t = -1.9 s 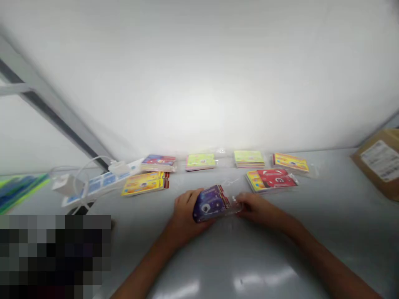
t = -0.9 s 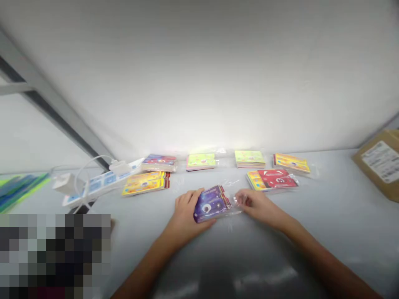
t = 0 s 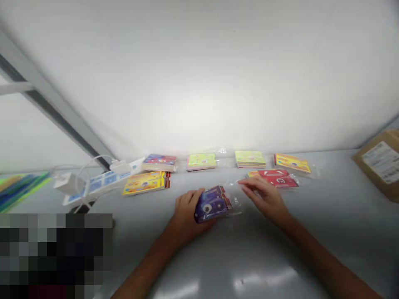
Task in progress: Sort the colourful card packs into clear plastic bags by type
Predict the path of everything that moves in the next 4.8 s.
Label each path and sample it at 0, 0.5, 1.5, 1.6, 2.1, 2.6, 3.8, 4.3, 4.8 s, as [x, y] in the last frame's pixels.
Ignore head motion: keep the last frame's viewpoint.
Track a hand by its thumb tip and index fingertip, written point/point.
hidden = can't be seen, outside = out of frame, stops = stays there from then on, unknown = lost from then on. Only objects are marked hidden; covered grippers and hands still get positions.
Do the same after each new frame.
right hand: [245, 188]/[239, 185] [242, 190]/[235, 190] [247, 188]/[242, 186] [249, 190]/[245, 191] [246, 195]/[244, 193] [245, 196]/[243, 197] [240, 202]/[245, 203] [242, 216]/[241, 214] [238, 219]/[236, 213]

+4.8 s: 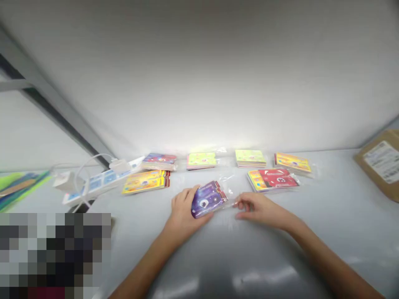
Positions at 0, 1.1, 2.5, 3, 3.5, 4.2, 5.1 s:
left hand: [210, 214]/[203, 188] [211, 221]/[206, 190] [204, 213]/[197, 186] [210, 223]/[205, 191] [205, 214]/[198, 188] [204, 214]/[197, 188] [207, 218]/[201, 189]
right hand: [238, 218]/[236, 212] [236, 198]/[232, 193] [233, 229]/[233, 231] [239, 193]/[237, 195] [226, 227]/[221, 218] [225, 233]/[222, 234] [231, 208]/[232, 208]

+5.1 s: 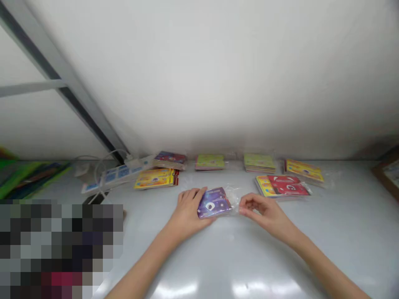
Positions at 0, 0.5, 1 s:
right hand: [240, 211]/[240, 211] [236, 226]/[246, 237] [233, 245]/[226, 235]

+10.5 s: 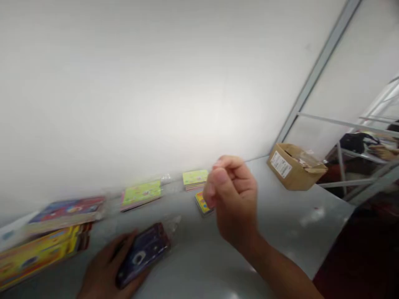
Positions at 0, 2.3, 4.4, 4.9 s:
bag of purple card packs: [145, 252] [134, 250] [134, 227] [134, 228]
bag of yellow card packs: hidden [236, 183] [236, 183] [229, 178]
left hand: [144, 264]/[139, 232] [133, 274]/[131, 241] [136, 240]/[136, 216] [137, 241]/[135, 218]
right hand: [214, 175]/[207, 178] [195, 186]/[189, 171] unknown

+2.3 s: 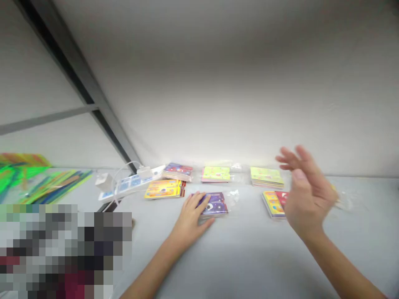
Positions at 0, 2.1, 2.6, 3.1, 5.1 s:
bag of purple card packs: [213, 204] [208, 189] stops
bag of lime-green card packs: [267, 176] [267, 176] [267, 176] [267, 176] [279, 159]
bag of yellow card packs: [334, 194] [334, 194] [319, 180] [315, 177] [309, 177]
left hand: [211, 220]/[212, 197] [213, 198]/[214, 182] [214, 200]/[214, 183] [229, 191]/[229, 175] [279, 163]/[278, 158]

